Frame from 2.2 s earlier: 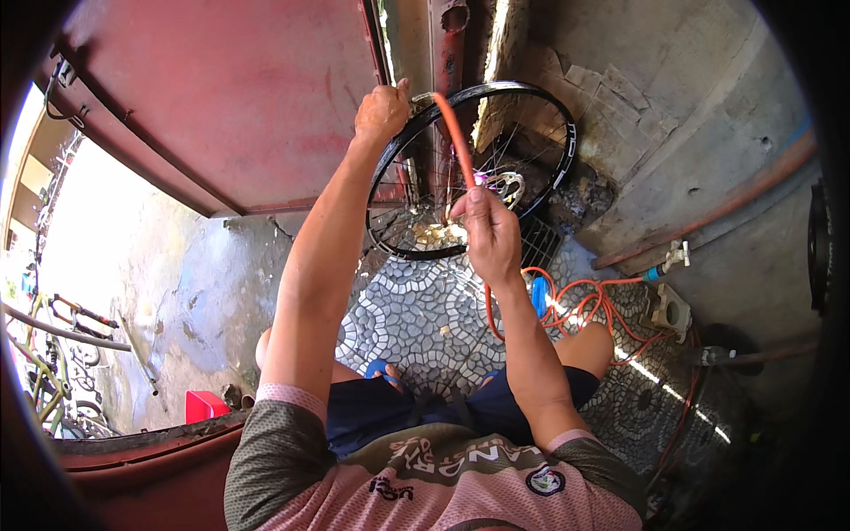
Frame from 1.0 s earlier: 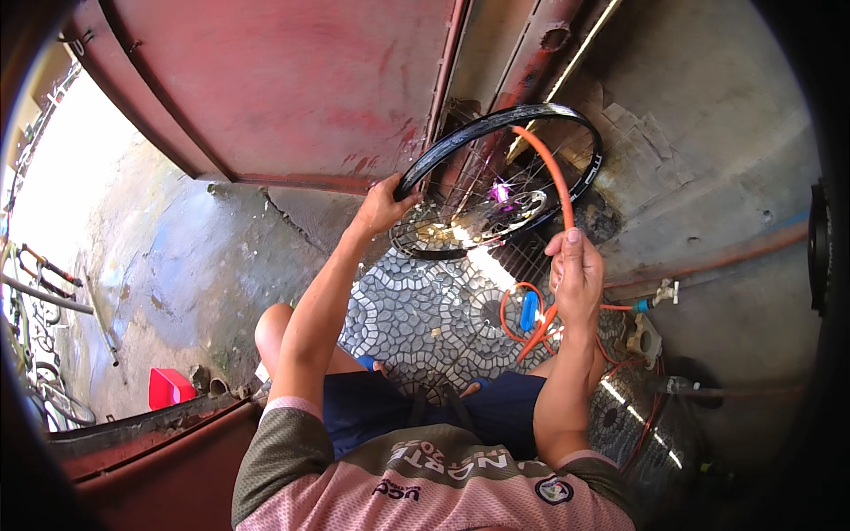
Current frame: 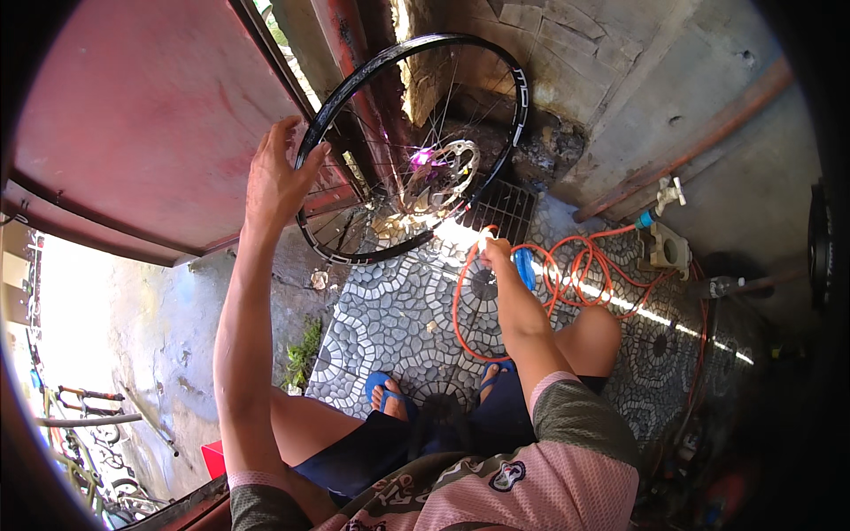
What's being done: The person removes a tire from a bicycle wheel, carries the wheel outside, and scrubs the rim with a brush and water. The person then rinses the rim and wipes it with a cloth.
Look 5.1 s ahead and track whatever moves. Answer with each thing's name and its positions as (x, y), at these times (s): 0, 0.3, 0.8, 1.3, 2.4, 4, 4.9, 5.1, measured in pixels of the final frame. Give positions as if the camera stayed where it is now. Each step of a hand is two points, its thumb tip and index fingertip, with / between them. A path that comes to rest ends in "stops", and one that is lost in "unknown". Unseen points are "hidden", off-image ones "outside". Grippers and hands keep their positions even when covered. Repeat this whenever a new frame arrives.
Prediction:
black bicycle wheel with purple hub: (418, 154) (429, 177) (458, 214) (454, 218) (444, 231) (423, 276) (402, 261) (366, 267)
orange garden hose: (538, 281) (517, 293) stops
left hand: (330, 141)/(305, 114) (368, 197)/(340, 178) (394, 309)/(370, 286) (392, 308)/(364, 288) (334, 305)/(324, 283) (310, 339)/(302, 319) (335, 308)/(312, 278) (363, 290)/(341, 255)
right hand: (489, 230)/(487, 243) (520, 130)/(527, 118) (553, 148)/(553, 127) (563, 138)/(563, 123) (563, 174)/(556, 142) (566, 209)/(559, 181) (543, 197)/(536, 163) (485, 237)/(469, 182)

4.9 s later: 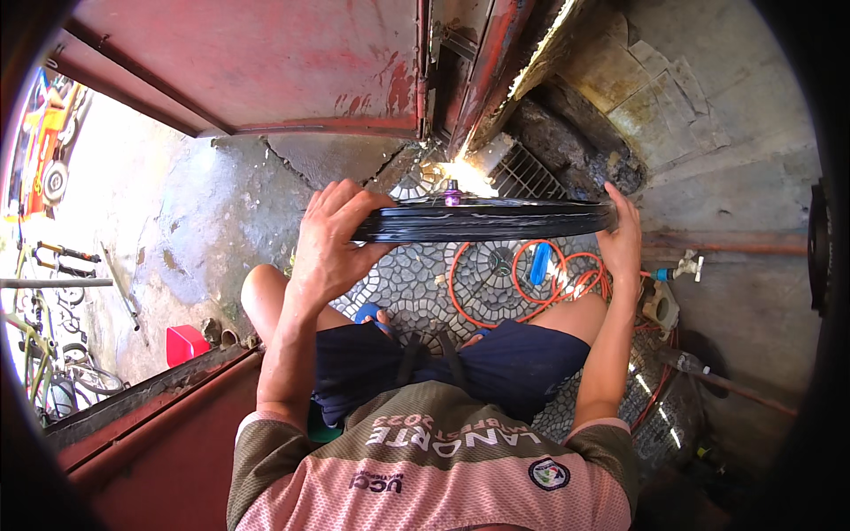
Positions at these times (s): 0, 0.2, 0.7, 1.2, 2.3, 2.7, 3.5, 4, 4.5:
black bicycle wheel with purple hub: (467, 219) (453, 219) (476, 218) (495, 217) (500, 206) (507, 198) (509, 191) stops
left hand: (396, 243)/(388, 207) (437, 238)/(437, 199) (349, 231)/(340, 199) (399, 241)/(389, 204) (505, 236)/(509, 184) (507, 221)/(515, 172) (509, 214)/(514, 161) (514, 204)/(520, 153) (526, 206)/(531, 150)
right hand: (600, 217)/(608, 186) (556, 235)/(570, 185) (608, 238)/(616, 209) (628, 227)/(635, 199) (531, 242)/(530, 207) (536, 229)/(540, 196) (538, 221)/(544, 196) (565, 201)/(549, 168) (561, 195)/(563, 181)

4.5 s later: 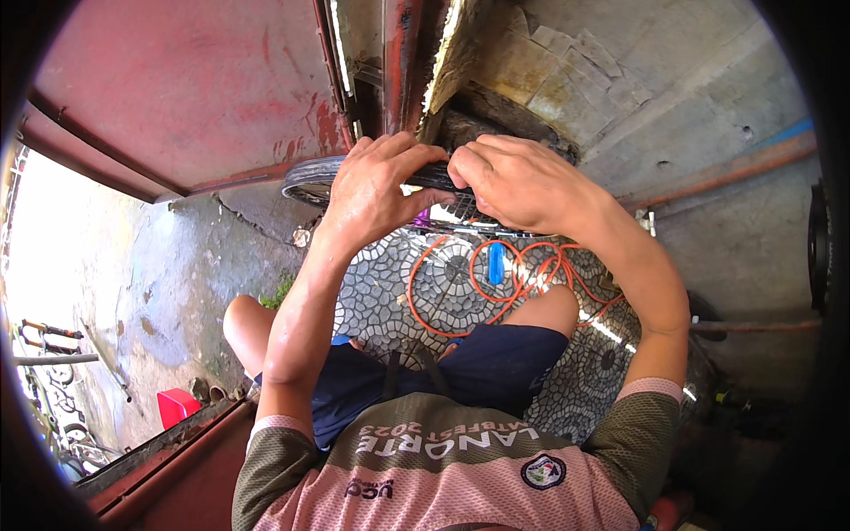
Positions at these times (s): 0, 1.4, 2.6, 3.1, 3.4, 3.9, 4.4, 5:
black bicycle wheel with purple hub: (428, 194) (404, 189) (434, 180) (403, 188) (385, 188) (393, 192) (404, 188) (427, 183)
black and white rim tape strip: hidden (558, 143) (483, 121) (535, 102) (586, 133) (537, 181) (485, 175) (559, 148)
left hand: (444, 204)/(437, 153) (353, 148)/(343, 134) (353, 197)/(322, 164) (383, 165)/(348, 141) (322, 179)/(292, 163) (312, 193)/(280, 177) (289, 192)/(276, 175) (410, 150)/(384, 134)
right hand: (469, 186)/(468, 172) (629, 151)/(622, 144) (444, 114)/(460, 121) (581, 77)/(586, 93) (664, 125)/(657, 133) (503, 149)/(521, 155) (469, 111)/(475, 132) (567, 88)/(563, 102)

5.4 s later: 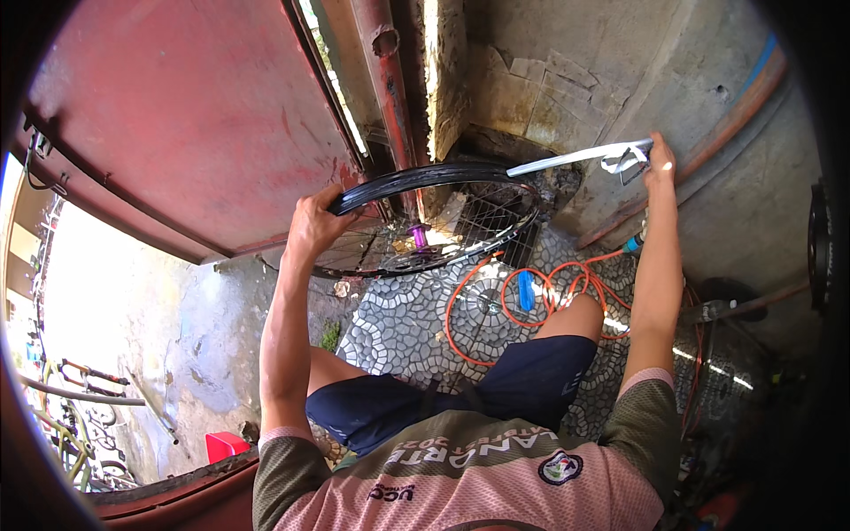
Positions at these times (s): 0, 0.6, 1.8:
black and white rim tape strip: (600, 154) (534, 203) (516, 146)
left hand: (358, 208)/(341, 201) (332, 221)/(313, 219) (396, 192)/(373, 180)
right hand: (653, 129)/(646, 135) (497, 171)/(524, 185) (507, 142)/(519, 144)

